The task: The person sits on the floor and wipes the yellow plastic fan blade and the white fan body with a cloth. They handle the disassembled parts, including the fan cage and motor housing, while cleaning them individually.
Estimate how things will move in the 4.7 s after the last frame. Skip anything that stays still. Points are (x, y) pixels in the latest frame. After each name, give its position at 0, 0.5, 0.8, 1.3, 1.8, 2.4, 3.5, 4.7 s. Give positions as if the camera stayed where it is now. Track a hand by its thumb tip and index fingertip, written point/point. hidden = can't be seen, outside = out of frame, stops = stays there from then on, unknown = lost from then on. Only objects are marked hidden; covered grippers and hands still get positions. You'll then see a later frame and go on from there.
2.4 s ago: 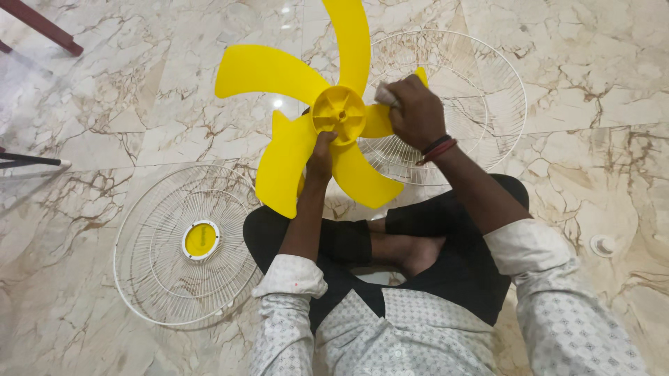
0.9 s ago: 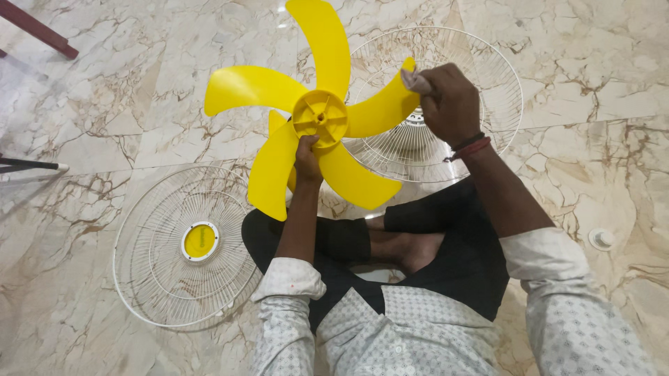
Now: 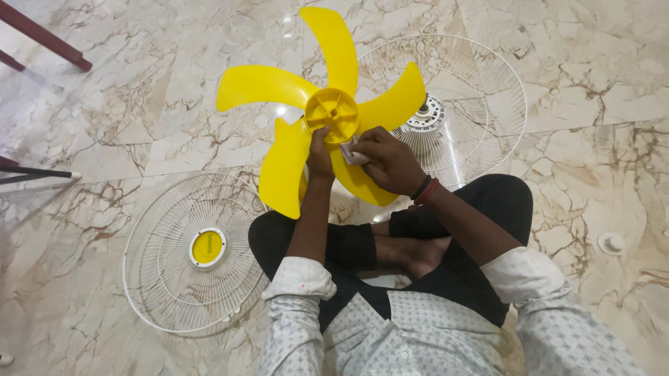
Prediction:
yellow five-blade fan propeller: (332, 115) (325, 115) (328, 115) (328, 101) (304, 90) (329, 118) (264, 129) (331, 125)
small grey cleaning cloth: (354, 153) (353, 161) (355, 167) (354, 151) (352, 152) (403, 158) (440, 96) (374, 125)
left hand: (324, 126)/(327, 112) (316, 127)/(319, 111) (319, 127)/(315, 111) (322, 114)/(317, 100) (294, 107)/(300, 94) (312, 156)/(305, 127) (281, 137)/(277, 127) (342, 132)/(343, 122)
right hand: (362, 163)/(353, 148) (363, 175)/(358, 166) (365, 174)/(363, 168) (352, 153)/(357, 143) (348, 156)/(355, 153) (399, 164)/(396, 156) (447, 86)/(438, 90) (377, 119)/(370, 116)

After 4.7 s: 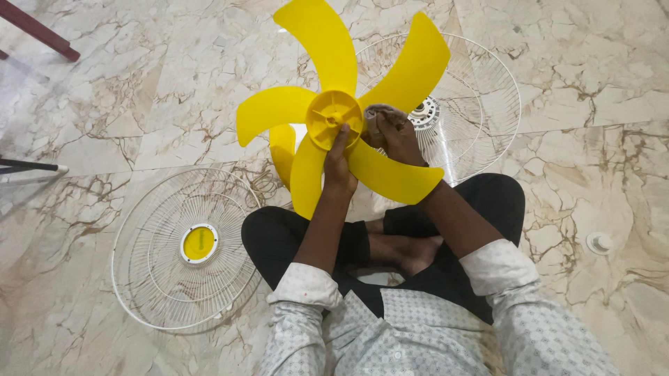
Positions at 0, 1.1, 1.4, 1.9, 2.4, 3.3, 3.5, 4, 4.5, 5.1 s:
yellow five-blade fan propeller: (334, 120) (325, 133) (328, 136) (339, 128) (346, 124) (329, 130) (333, 133) (335, 135) (334, 135) (338, 122)
small grey cleaning cloth: (378, 121) (421, 101) (422, 103) (369, 138) (381, 138) (397, 117) (402, 115) (421, 106) (410, 101) (380, 110)
left hand: (346, 127)/(347, 117) (333, 145)/(339, 142) (335, 145)/(341, 144) (339, 140)/(346, 139) (349, 139)/(357, 132) (335, 149)/(347, 144) (339, 150)/(349, 144) (343, 153)/(352, 141) (341, 152)/(352, 146) (344, 140)/(353, 130)
right hand: (382, 116)/(374, 112) (420, 97)/(410, 102) (420, 93)/(409, 98) (380, 135)/(378, 106) (376, 138)/(377, 112) (404, 128)/(399, 105) (409, 121)/(401, 99) (398, 146)/(378, 122) (408, 120)/(406, 107) (374, 147)/(373, 122)

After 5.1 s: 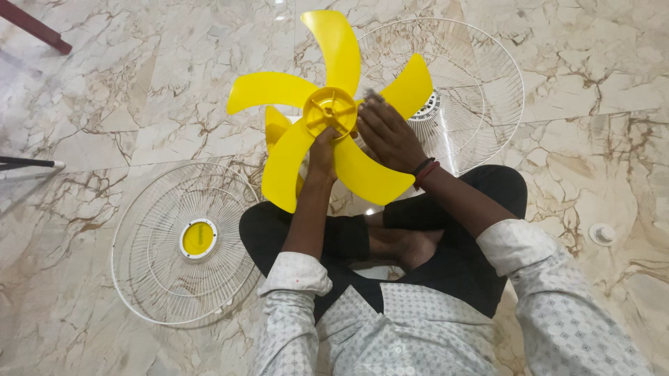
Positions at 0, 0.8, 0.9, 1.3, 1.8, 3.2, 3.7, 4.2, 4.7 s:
yellow five-blade fan propeller: (329, 113) (314, 121) (309, 118) (320, 112) (327, 95) (386, 113) (383, 116) stops
small grey cleaning cloth: (371, 100) (459, 73) (467, 63) (336, 123) (358, 129) (374, 101) (368, 111) (379, 103) (367, 116)
left hand: (336, 131)/(345, 120) (323, 136)/(332, 128) (317, 131)/(325, 125) (318, 121)/(328, 116) (316, 97)/(335, 92) (373, 108)/(383, 110) (371, 120)/(378, 117) (371, 125)/(378, 126) (373, 125)/(383, 125)
right hand: (366, 138)/(364, 112) (459, 80)/(457, 61) (462, 77)/(464, 52) (341, 140)/(337, 104) (372, 137)/(356, 121) (376, 111)/(372, 105) (376, 120)/(368, 110) (387, 115)/(376, 107) (376, 122)/(368, 116)

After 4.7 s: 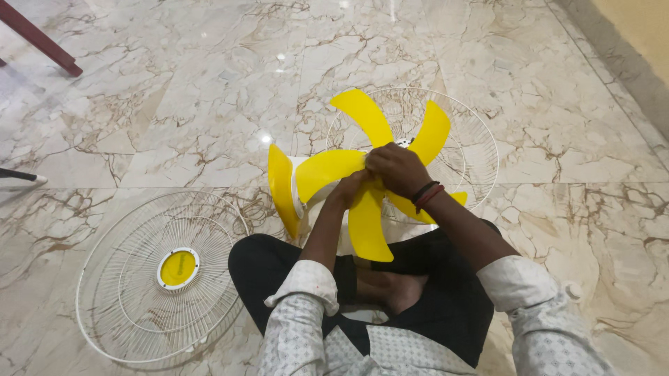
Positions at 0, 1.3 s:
left hand: (367, 173)/(376, 175) (345, 163)/(365, 150)

